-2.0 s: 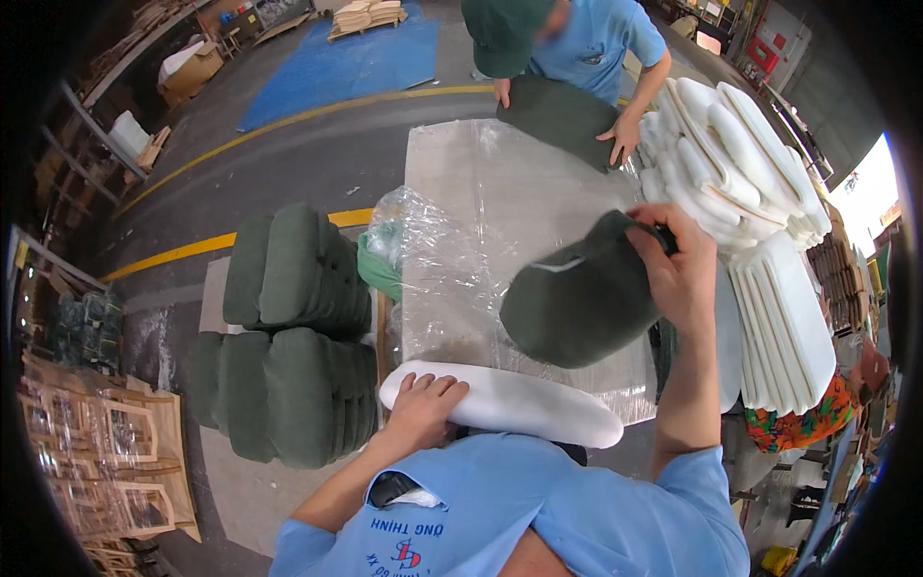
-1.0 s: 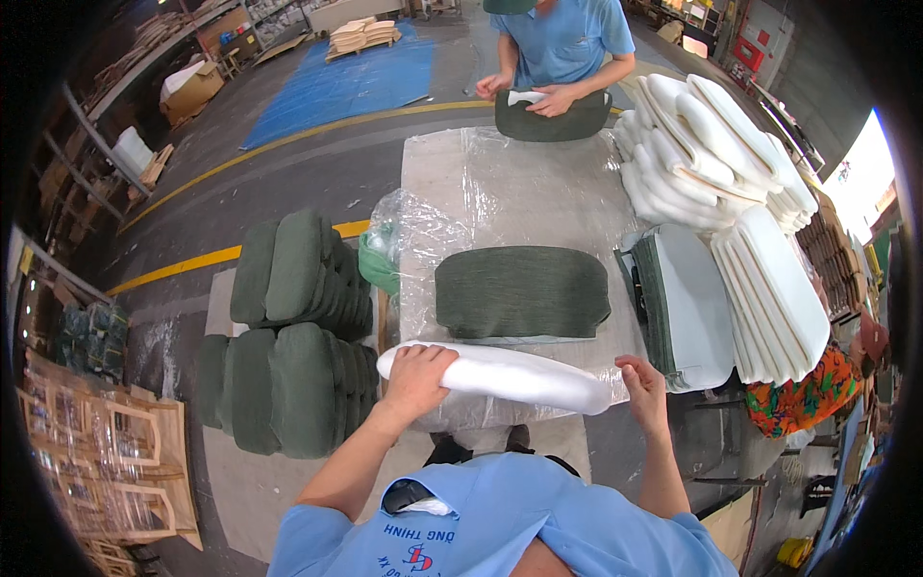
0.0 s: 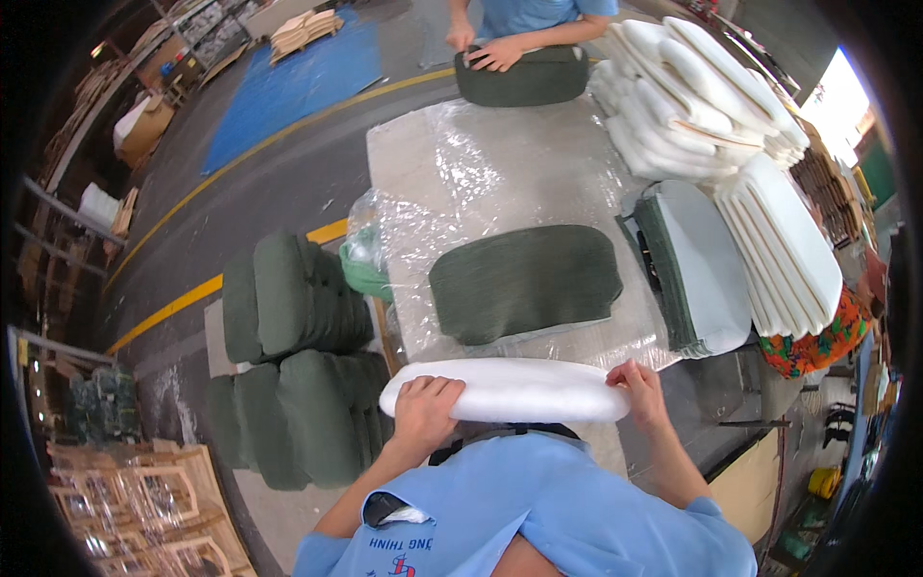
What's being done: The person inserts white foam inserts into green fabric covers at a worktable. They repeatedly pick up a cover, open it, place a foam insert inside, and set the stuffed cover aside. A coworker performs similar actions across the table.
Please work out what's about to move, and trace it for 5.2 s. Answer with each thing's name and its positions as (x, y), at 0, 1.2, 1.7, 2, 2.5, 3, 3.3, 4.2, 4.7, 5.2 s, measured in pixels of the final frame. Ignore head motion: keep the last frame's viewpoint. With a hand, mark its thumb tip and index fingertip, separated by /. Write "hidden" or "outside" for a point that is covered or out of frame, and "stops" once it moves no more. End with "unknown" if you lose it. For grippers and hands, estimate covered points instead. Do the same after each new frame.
green fabric cover: (525, 283) (486, 264) (444, 222) (452, 241) (524, 252) (617, 301) (620, 330) (602, 352) (572, 331) (508, 335)
left hand: (454, 407)/(461, 388) (533, 323)/(521, 272) (417, 207)/(436, 189) (398, 205)/(433, 190) (432, 251)/(467, 232) (496, 332)/(517, 310) (481, 342)/(501, 332) (437, 344)/(448, 338) (423, 389)/(437, 383) (399, 385)/(414, 385)
right hand: (623, 361)/(610, 376) (499, 226)/(495, 212) (470, 229)/(471, 203) (488, 250)/(492, 206) (587, 224)/(570, 205) (700, 325)/(714, 296) (519, 287)/(525, 282) (480, 385)/(467, 373) (432, 350)/(442, 358) (389, 369)/(399, 369)

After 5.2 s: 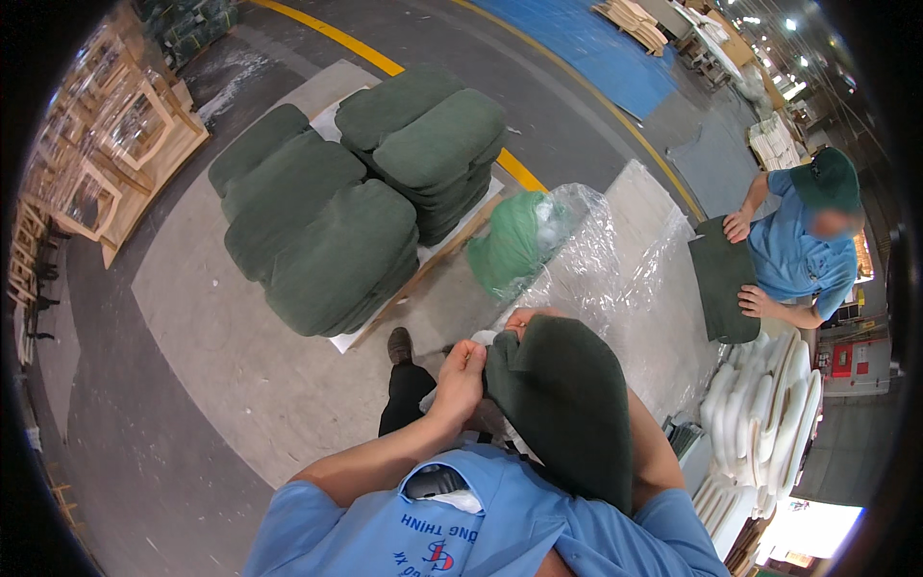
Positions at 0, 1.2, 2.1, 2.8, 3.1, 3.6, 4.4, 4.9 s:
green fabric cover: (565, 404) (556, 411) (583, 400) (530, 398) (556, 480) (524, 454) (521, 458) (531, 449)
white foam insert: (498, 411) (511, 436) (517, 414) (535, 459) stops
left hand: (477, 345)/(484, 357) (465, 365)/(477, 348) (493, 349)/(498, 345) (560, 294)/(560, 281) (569, 474)/(606, 467) (548, 487)/(574, 489) (550, 483)/(561, 484) (547, 473)/(551, 483)
right hand: (508, 337)/(508, 343) (650, 482)/(651, 440) (650, 495)/(658, 490) (585, 504)/(605, 496) (577, 512)/(599, 508) (501, 479)/(493, 444) (526, 504)/(528, 494) (536, 500)/(536, 494)

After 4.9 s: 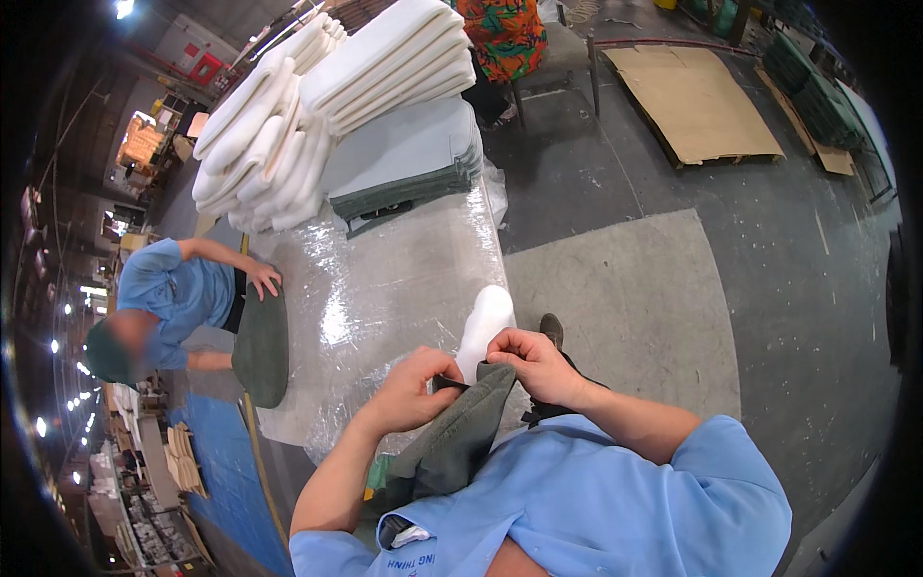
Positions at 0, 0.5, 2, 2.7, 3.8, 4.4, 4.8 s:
green fabric cover: (454, 437) (443, 436) (427, 413) (442, 392) (458, 369) (488, 399) (498, 402)
white foam insert: (473, 358) (473, 358) (473, 358) (473, 358) hidden (470, 393) hidden
left hand: (459, 392)/(464, 372) (482, 366)/(485, 378) (484, 360)/(463, 349) (491, 328)/(477, 316) (503, 298)/(491, 318) (548, 313)/(523, 328) (551, 305)/(530, 321)
right hand: (489, 359)/(487, 361) (486, 356)/(483, 352) (478, 378)/(489, 388) (491, 344)/(492, 338) (504, 314)/(509, 325) (545, 317)/(532, 324) (549, 301)/(521, 314)

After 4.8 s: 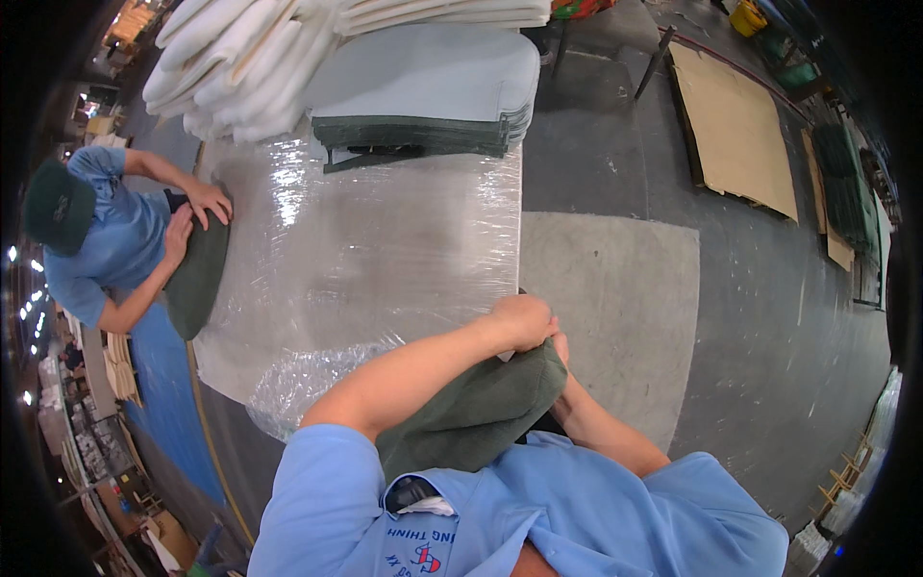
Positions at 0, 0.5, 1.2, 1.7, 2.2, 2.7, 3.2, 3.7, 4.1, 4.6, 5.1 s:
green fabric cover: (473, 413) (486, 418) (476, 403) (459, 389) (421, 441) (374, 377) (439, 407) (463, 407) (477, 421) (479, 445) (475, 446)
white foam insert: hidden hidden (481, 397) (467, 381) (427, 383) (361, 385) (429, 375) (462, 384) (471, 400) (474, 412) (462, 414)
left hand: (560, 326)/(529, 332) (541, 321)/(531, 320) (449, 351)/(441, 350) (416, 398)/(409, 394) (342, 413)/(349, 411) (361, 400)/(363, 376) (417, 361)/(419, 349) (457, 347)/(457, 352) (496, 351)/(499, 353) (508, 381)/(495, 386) (503, 382)/(487, 387)
right hand: (554, 313)/(519, 318) (539, 310)/(508, 325) (526, 303)/(501, 315) (549, 288)/(540, 288) (483, 425)/(432, 416) (451, 401)/(441, 359) (462, 491)/(449, 450) (545, 352)/(542, 349) (514, 341)/(511, 337) (534, 365)/(525, 364) (520, 362)/(500, 369)

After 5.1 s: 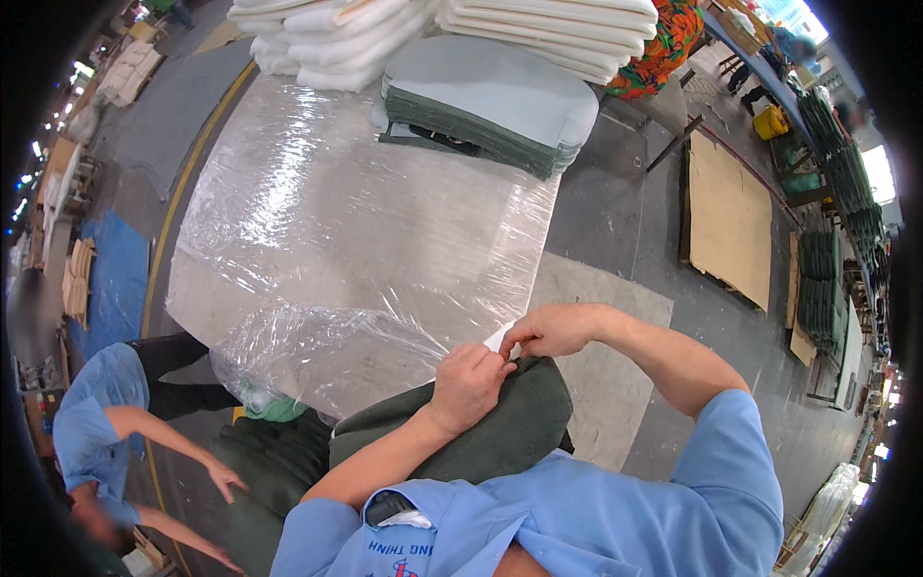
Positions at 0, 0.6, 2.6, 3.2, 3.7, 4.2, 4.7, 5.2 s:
green fabric cover: (469, 430) (460, 434) (469, 424) (470, 409) (477, 395) (469, 391) (461, 375) (470, 384)
white foam insert: (461, 397) (452, 401) (471, 384) (475, 376) (480, 370) (477, 368) (473, 357) (475, 353)
left hand: (511, 369)/(496, 370) (519, 384)/(507, 379) (524, 359)/(521, 372) (511, 340)/(503, 356) (516, 321)/(512, 320) (511, 310)/(509, 311) (501, 281)/(499, 289) (486, 328)/(484, 344)
right hand: (527, 356)/(504, 360) (533, 375)/(521, 374) (538, 383)/(538, 371) (535, 358)/(536, 350) (542, 350)/(526, 344) (513, 346)/(501, 332) (538, 328)/(521, 332) (542, 317)/(515, 320)

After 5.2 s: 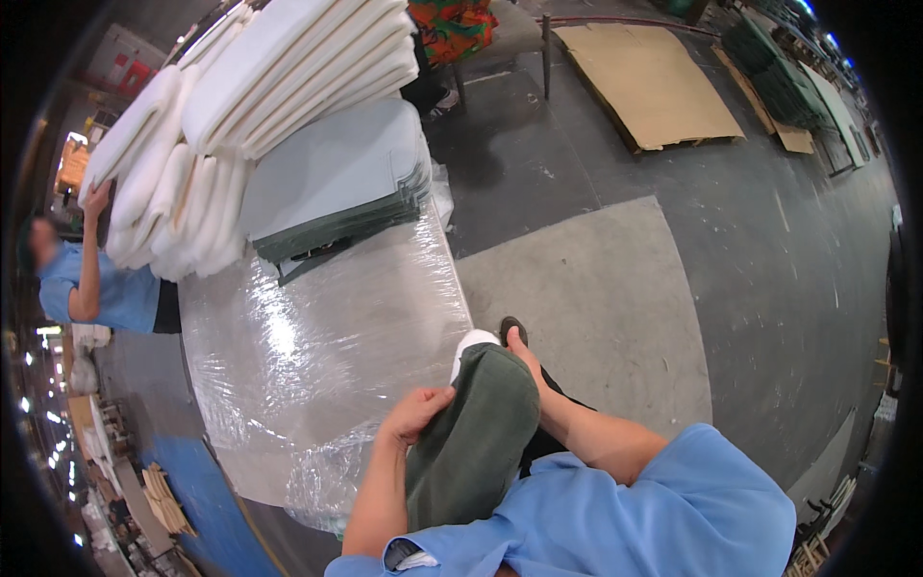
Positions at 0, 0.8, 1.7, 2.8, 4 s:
green fabric cover: (473, 436) (499, 434) (477, 442) (479, 433) (491, 437)
white foam insert: (461, 407) (484, 398) (473, 402) (473, 395) (478, 412)
left hand: (453, 385)/(464, 396) (462, 380)/(461, 375) (453, 367)/(453, 368) (465, 355)/(464, 358) (502, 364)/(493, 367)
right hand: (507, 333)/(483, 353) (519, 360)/(498, 382) (484, 360)/(480, 372) (482, 371)/(489, 367) (512, 354)/(516, 359)

